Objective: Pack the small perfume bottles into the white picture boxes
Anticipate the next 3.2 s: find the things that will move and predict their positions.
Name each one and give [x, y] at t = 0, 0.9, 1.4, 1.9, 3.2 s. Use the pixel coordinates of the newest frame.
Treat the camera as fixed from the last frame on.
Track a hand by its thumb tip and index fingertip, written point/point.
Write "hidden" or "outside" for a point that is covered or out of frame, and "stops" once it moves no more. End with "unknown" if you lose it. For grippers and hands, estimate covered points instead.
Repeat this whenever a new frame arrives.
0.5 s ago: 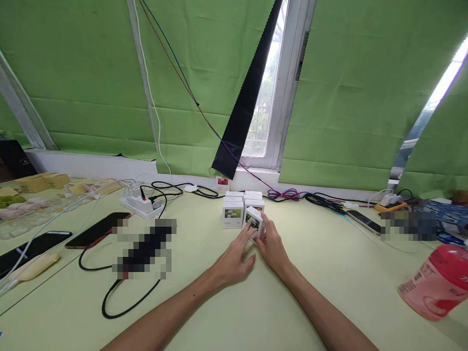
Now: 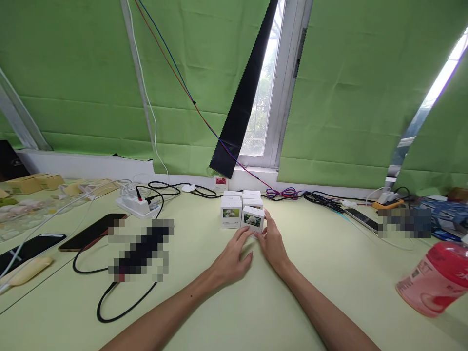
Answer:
white box with dark green flower picture: [252, 221] [252, 222] [253, 221] [251, 220] [256, 232]
group of white picture boxes: [241, 207] [241, 207] [241, 207] [240, 206] [242, 218]
left hand: [250, 253]/[257, 234] [226, 221]/[224, 219] [209, 213]/[209, 215] [214, 198]/[219, 199] [224, 205]/[233, 212]
right hand: [259, 232]/[264, 208] [252, 235]/[265, 212] [248, 232]/[264, 203] [252, 226]/[261, 195] [254, 241]/[251, 209]

